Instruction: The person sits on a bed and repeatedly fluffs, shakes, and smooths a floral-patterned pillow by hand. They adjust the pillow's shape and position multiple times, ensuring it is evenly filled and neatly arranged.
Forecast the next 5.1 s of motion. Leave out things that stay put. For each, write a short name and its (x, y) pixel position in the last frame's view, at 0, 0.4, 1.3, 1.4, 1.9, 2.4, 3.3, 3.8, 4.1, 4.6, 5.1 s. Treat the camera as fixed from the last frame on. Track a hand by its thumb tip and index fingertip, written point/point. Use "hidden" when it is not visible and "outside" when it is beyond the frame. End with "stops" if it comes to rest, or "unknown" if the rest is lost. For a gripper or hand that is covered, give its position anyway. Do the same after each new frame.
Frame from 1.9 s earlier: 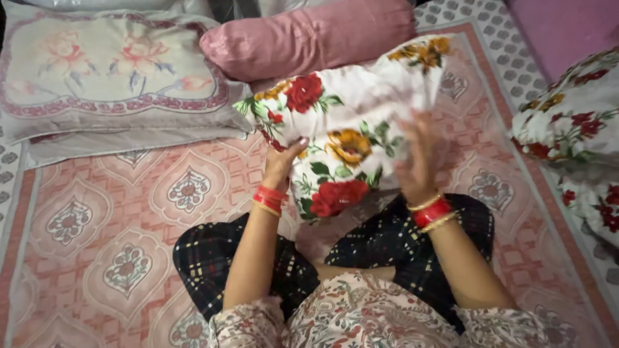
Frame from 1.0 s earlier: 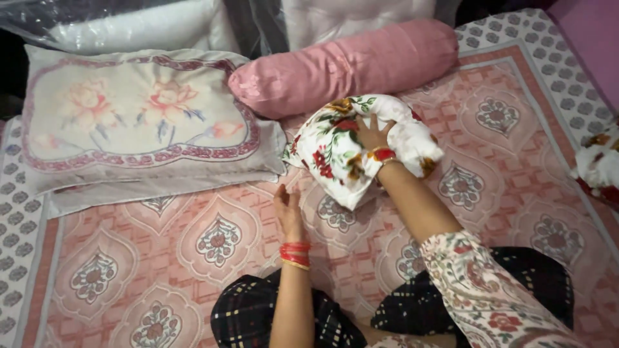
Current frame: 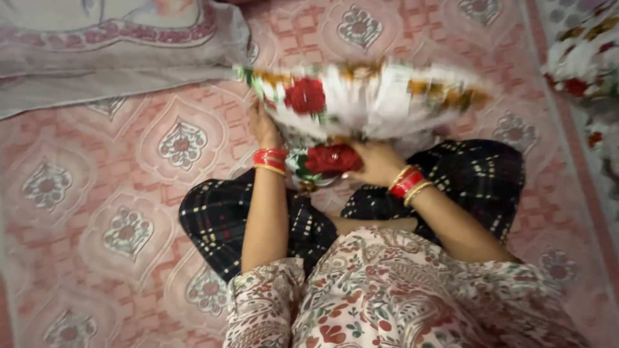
white square cushion with red and yellow flowers: (353, 114) (340, 57) (335, 65) (335, 76) (365, 108) (364, 112) (377, 95) (349, 107) (351, 125) (372, 114) (391, 92)
left hand: (261, 99)/(260, 97) (245, 99)/(247, 96) (267, 85)/(246, 85) (277, 91)/(258, 78) (306, 146)/(286, 110) (254, 126)/(264, 115) (270, 73)/(263, 61) (337, 101)/(326, 73) (348, 120)/(336, 95) (366, 141)/(326, 95) (403, 107)/(395, 60)
right hand: (349, 177)/(348, 140) (332, 145)/(322, 119) (316, 132)/(300, 128) (320, 148)/(308, 144) (434, 126)/(441, 117) (480, 18)/(468, 9) (380, 87)/(381, 41) (351, 138)/(353, 114) (359, 76)/(354, 49) (380, 94)/(379, 66) (483, 79)/(455, 78)

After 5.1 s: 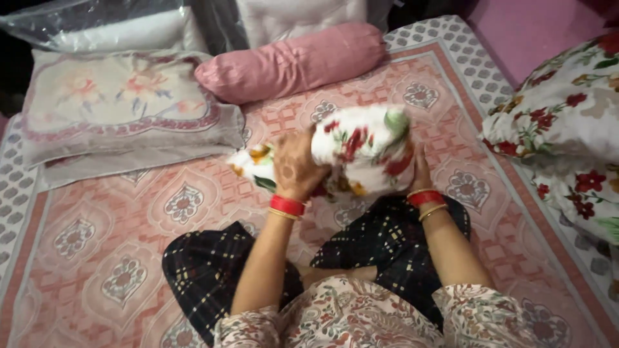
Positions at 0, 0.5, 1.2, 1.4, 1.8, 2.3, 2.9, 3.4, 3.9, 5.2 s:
white square cushion with red and yellow flowers: (334, 155) (326, 152) (316, 138) (314, 139) (318, 139) (339, 141) (300, 153) (304, 159) (300, 171) (326, 128)
left hand: (330, 162)/(316, 125) (333, 166)/(314, 117) (335, 147)/(319, 111) (333, 145)/(322, 112) (356, 142)/(356, 122) (337, 168)/(322, 118) (310, 147)/(318, 125) (339, 164)/(333, 148) (344, 195)/(342, 171) (313, 122)/(313, 93)
right hand: (417, 147)/(398, 147) (393, 147)/(398, 125) (329, 114)/(332, 114) (332, 114)/(334, 113) (346, 122)/(348, 115) (397, 135)/(404, 121) (368, 142)/(350, 144) (318, 138)/(315, 111) (319, 142)/(321, 143) (390, 149)/(383, 142)

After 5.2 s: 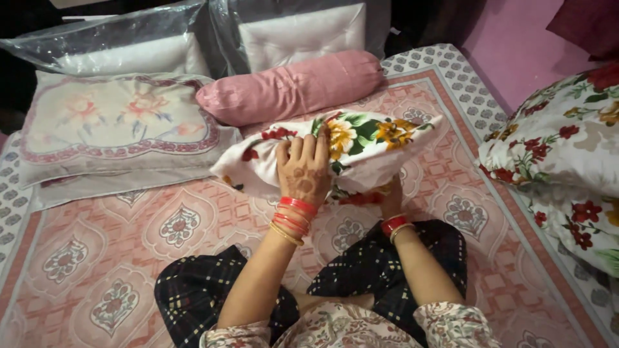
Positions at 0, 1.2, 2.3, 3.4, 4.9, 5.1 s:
white square cushion with red and yellow flowers: (331, 157) (331, 165) (328, 167) (322, 149) (319, 174) (313, 202)
left hand: (320, 155)/(320, 128) (356, 192)/(352, 177) (329, 172)/(316, 167) (293, 204)/(258, 183) (259, 187)/(245, 181) (266, 195)/(242, 184)
right hand: (392, 175)/(385, 168) (338, 165)/(336, 152) (330, 151)/(339, 132) (370, 113)/(383, 111) (309, 207)/(317, 198) (308, 252)/(311, 237)

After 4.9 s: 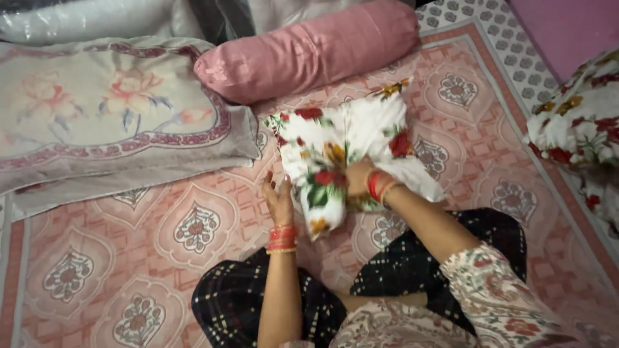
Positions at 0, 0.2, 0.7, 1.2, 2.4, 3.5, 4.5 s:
white square cushion with red and yellow flowers: (350, 155) (352, 192) (382, 198) (405, 204) (369, 186) (385, 189) (376, 176)
left hand: (288, 178)/(269, 170) (299, 189)/(268, 176) (301, 213)/(301, 203) (323, 183)/(328, 171) (351, 156)/(335, 137) (386, 230)/(351, 178) (389, 182)/(372, 151)
right hand: (342, 194)/(348, 182) (351, 248)/(349, 228) (414, 220)/(411, 211) (494, 110)/(483, 103) (371, 164)/(352, 153) (431, 158)/(431, 140) (517, 161)/(482, 101)

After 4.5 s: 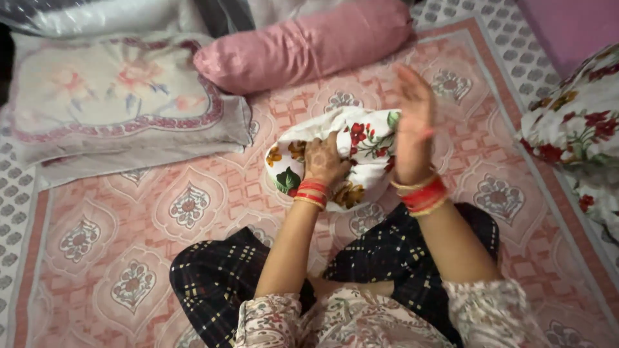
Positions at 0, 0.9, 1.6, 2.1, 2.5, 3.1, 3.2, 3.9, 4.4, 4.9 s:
white square cushion with red and yellow flowers: (337, 158) (335, 148) (346, 156) (387, 134) (391, 132) (392, 128) (385, 120) (342, 119) (345, 106) (338, 122)
left hand: (349, 164)/(334, 133) (334, 147)/(330, 135) (283, 168)/(264, 149) (324, 177)/(293, 157) (334, 167)/(306, 152) (337, 146)/(318, 122) (320, 148)/(306, 120) (265, 159)/(256, 145) (269, 153)/(259, 142) (288, 174)/(260, 149)
right hand: (429, 137)/(409, 80) (409, 125)/(391, 70) (374, 154)/(385, 123) (447, 121)/(479, 98) (372, 166)/(382, 141) (436, 140)/(444, 127) (437, 136)/(446, 124) (305, 175)/(300, 149) (311, 145)/(305, 119) (366, 172)/(373, 155)

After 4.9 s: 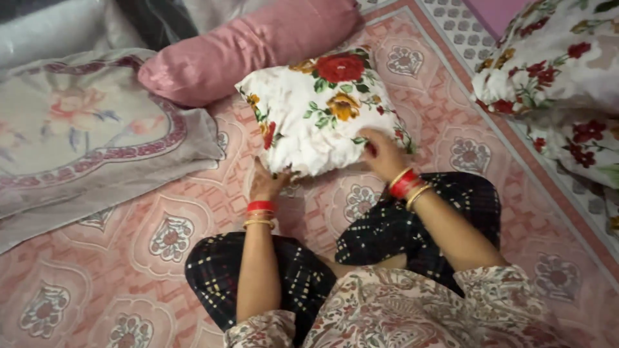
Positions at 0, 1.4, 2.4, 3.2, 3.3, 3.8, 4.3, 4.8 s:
white square cushion with red and yellow flowers: (324, 114) (330, 126) (326, 127) (357, 37) (340, 10) (337, 114) (345, 115) (347, 117)
left hand: (288, 175)/(253, 159) (264, 150)/(260, 149) (277, 150)/(265, 143) (278, 151)/(263, 149) (275, 149)/(264, 147) (286, 162)/(267, 157) (291, 181)/(269, 157) (295, 156)/(291, 137)
right hand: (361, 154)/(363, 137) (284, 136)/(276, 109) (367, 87)/(374, 63) (381, 49)/(397, 17) (381, 58)/(390, 27) (385, 141)/(389, 124) (423, 142)/(424, 120) (398, 140)/(399, 125)

